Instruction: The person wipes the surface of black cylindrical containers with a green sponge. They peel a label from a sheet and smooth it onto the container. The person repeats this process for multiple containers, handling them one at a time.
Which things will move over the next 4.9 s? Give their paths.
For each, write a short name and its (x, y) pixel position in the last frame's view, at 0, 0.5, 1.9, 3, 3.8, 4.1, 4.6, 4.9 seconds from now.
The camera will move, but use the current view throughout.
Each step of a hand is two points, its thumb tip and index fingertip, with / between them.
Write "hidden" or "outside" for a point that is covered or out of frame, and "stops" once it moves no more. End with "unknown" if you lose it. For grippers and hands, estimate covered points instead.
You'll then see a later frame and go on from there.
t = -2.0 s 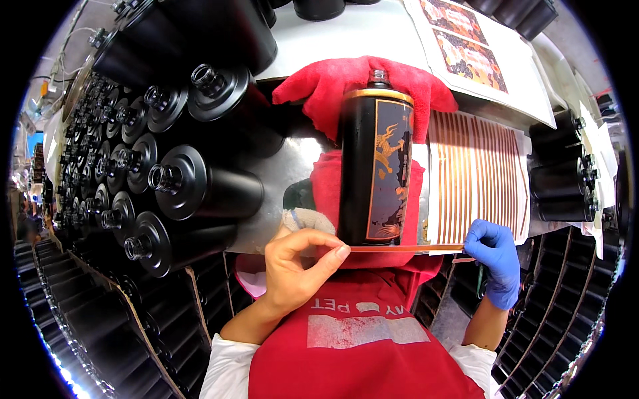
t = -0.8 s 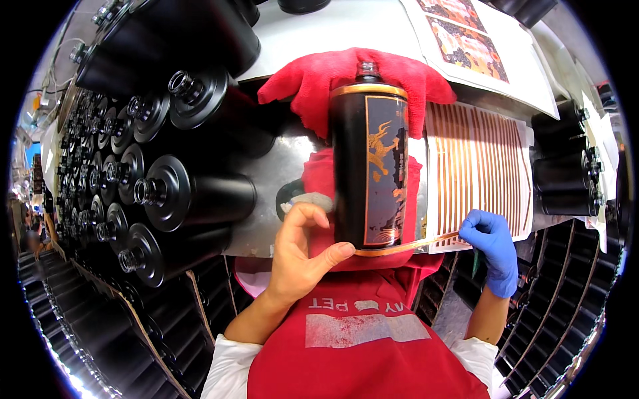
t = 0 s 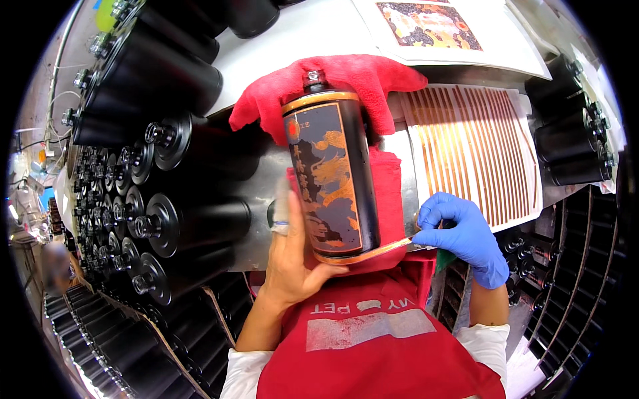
gold trim strip: (365, 256) (352, 261) (350, 259) (346, 257) (348, 256) (344, 254) stops
green scraper pad: (444, 259) (432, 267) (414, 277) (407, 276) (435, 225) (394, 271) (367, 277) (393, 263)
left hand: (346, 270)/(292, 195) (355, 270)/(292, 189) (368, 270)/(311, 194) (348, 252)/(294, 170) (366, 270)/(298, 174) (355, 249)/(300, 177) (363, 243)/(347, 181) (338, 245)/(291, 184)
right hand: (417, 240)/(430, 235) (399, 250)/(406, 243) (381, 255)/(385, 248) (373, 242)/(380, 241) (442, 199)/(432, 194) (387, 267)/(402, 233) (370, 271)/(380, 246) (392, 246)/(399, 227)

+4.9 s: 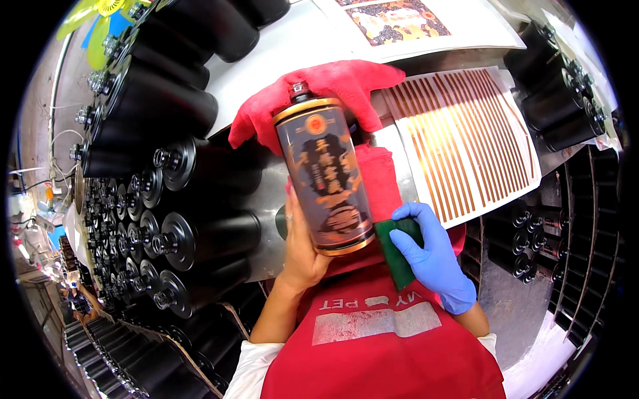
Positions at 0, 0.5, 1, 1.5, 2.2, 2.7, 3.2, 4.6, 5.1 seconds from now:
black bottle with gold bands: (324, 175) (321, 176) (322, 175) (320, 176) (323, 174) (323, 176) (316, 177) (553, 188) (560, 191)
gold trim strip: (347, 249) (344, 251) (344, 250) (343, 250) (341, 247) (342, 248) (335, 246) hidden hidden
green scraper pad: (399, 249) (393, 249) (390, 248) (387, 250) (422, 202) (428, 227) (333, 125) (549, 205) (542, 245)
left hand: (345, 240)/(294, 188) (348, 241)/(286, 189) (352, 240)/(305, 186) (346, 240)/(296, 189) (348, 246)/(282, 194) (334, 238)/(278, 189) (335, 238)/(269, 189) (329, 213)/(334, 175) (385, 201)/(396, 166)
right hand: (395, 234)/(399, 214) (387, 234)/(393, 216) (387, 234)/(392, 216) (383, 235)/(388, 217) (421, 175)/(417, 167) (403, 187)/(410, 205) (302, 91)/(309, 86) (558, 193)/(558, 199) (549, 220)/(548, 215)

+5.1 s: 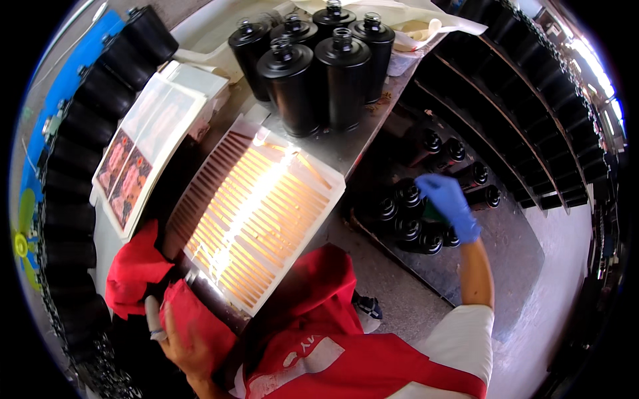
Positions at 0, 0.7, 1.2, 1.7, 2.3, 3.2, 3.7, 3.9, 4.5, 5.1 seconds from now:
black bottle: hidden (139, 381) (138, 394) (169, 311) (172, 311) (154, 322) stops
green scraper pad: (432, 211) (339, 305) (260, 369) (222, 341) (195, 192) (119, 313) (169, 347) (183, 327) (170, 309) (164, 310)
ornate printed label: (130, 188) (130, 188) (130, 188) (130, 188) (133, 187) (67, 295) (150, 367) (154, 347) (146, 328) (148, 327)
left hand: (189, 322)/(167, 304) (135, 376)/(119, 378) (129, 391)/(125, 396) (162, 340)/(132, 319) (171, 338)/(155, 307) (160, 333)/(123, 322) (148, 355)/(145, 350) (143, 336)/(141, 329) (130, 318)/(131, 316) (133, 306)/(115, 302)
right hand: (419, 184)/(417, 179) (303, 290)/(296, 279) (235, 351)/(216, 337) (195, 329)/(183, 302) (165, 159)/(178, 164) (98, 275)/(95, 273) (154, 342)/(155, 330) (153, 310)/(156, 303) (144, 286)/(148, 283) (140, 293)/(141, 283)

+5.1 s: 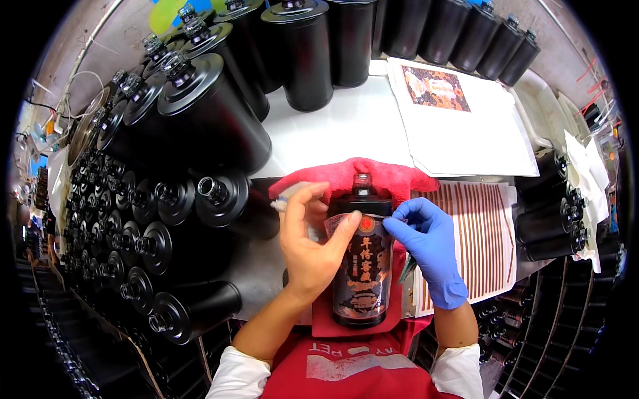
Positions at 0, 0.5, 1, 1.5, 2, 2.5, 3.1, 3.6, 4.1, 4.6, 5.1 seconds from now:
green scraper pad: (408, 267) (412, 268) (391, 324) (409, 296) (413, 321) (405, 343) (402, 345) (405, 336) (411, 323) (395, 307) (397, 261)
left hand: (351, 218)/(325, 186) (324, 225)/(302, 193) (381, 285)/(385, 235) (364, 291)/(360, 245) (331, 298)/(329, 266) (370, 275)/(371, 228) (374, 283)/(381, 237) (368, 259)/(378, 219) (361, 252)/(352, 205) (337, 226)/(338, 203) (324, 210)/(334, 209)
right hand: (387, 222)/(394, 215) (406, 224)/(414, 199) (388, 280)/(396, 241) (392, 251)/(395, 232) (392, 278)/(398, 267) (387, 304)/(391, 304) (380, 310)/(388, 312) (387, 297)/(391, 297) (393, 285)/(395, 260) (387, 255)/(377, 243) (393, 208)/(367, 233)

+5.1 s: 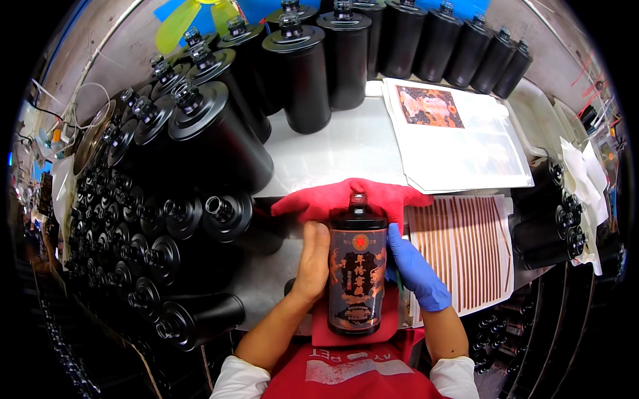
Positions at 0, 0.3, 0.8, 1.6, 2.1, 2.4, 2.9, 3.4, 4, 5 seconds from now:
black bottle: (356, 271) (358, 272) (358, 271) (356, 273) (356, 273) (356, 273) (356, 273) (356, 273) (356, 273) (336, 265)
green scraper pad: (393, 274) (396, 276) (417, 288) (355, 350) (387, 262) (398, 258) (385, 281) (394, 293) (393, 268) (376, 305)
dark green rounded scraper pad: (290, 287) (290, 287) (290, 287) (288, 302) (338, 260) (320, 255) (326, 278) (323, 304) (311, 288) (282, 278)
ornate printed label: (356, 277) (358, 278) (358, 276) (357, 278) (357, 278) (357, 278) (357, 278) (357, 278) (357, 278) (332, 269)
left hand: (322, 227)/(331, 226) (322, 231)/(334, 226) (340, 290)/(330, 250) (291, 306)/(286, 293) (341, 246)/(332, 230) (320, 243)/(315, 233) (329, 271)/(319, 257) (322, 292)/(314, 280) (309, 278)/(303, 269) (312, 314)/(304, 285)
right hand: (388, 224)/(364, 248) (383, 227)/(364, 241) (434, 260)/(412, 264) (369, 360)/(352, 356) (392, 254)/(399, 231) (401, 244)/(402, 229) (386, 274)/(396, 252) (393, 284)/(404, 263) (397, 257)/(406, 240) (389, 317)/(389, 318)

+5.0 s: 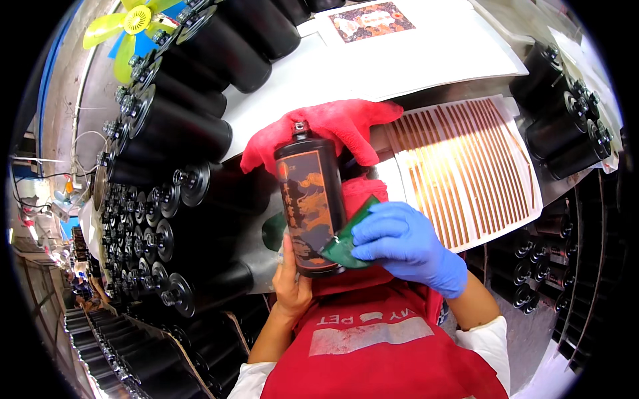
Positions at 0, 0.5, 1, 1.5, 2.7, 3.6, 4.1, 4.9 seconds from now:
black bottle: (312, 204) (312, 207) (314, 207) (325, 206) (329, 204) (333, 203) (309, 201) (309, 201)
gold trim strip: (522, 155) (522, 155) (522, 155) (522, 155) (522, 155) (527, 150) (296, 276) (315, 137)
green scraper pad: (349, 237) (393, 240) (357, 264) (319, 302) (515, 260) (544, 189) (521, 179) (447, 154)
ornate printed label: (308, 209) (307, 209) (312, 213) (329, 210) (337, 204) (344, 205) (272, 190) (272, 190)
left hand: (304, 262)/(283, 232) (343, 275)/(338, 247) (338, 300)/(325, 282) (332, 260)/(308, 228) (350, 268)/(292, 213) (349, 262)/(299, 208) (347, 282)/(341, 214) (287, 163)/(287, 164)
right hand: (372, 251)/(363, 251) (391, 247)/(393, 233) (360, 260)/(361, 241) (343, 291)/(327, 283) (530, 221)/(524, 231) (535, 152)/(534, 155) (434, 262)/(428, 242) (405, 126)/(412, 130)

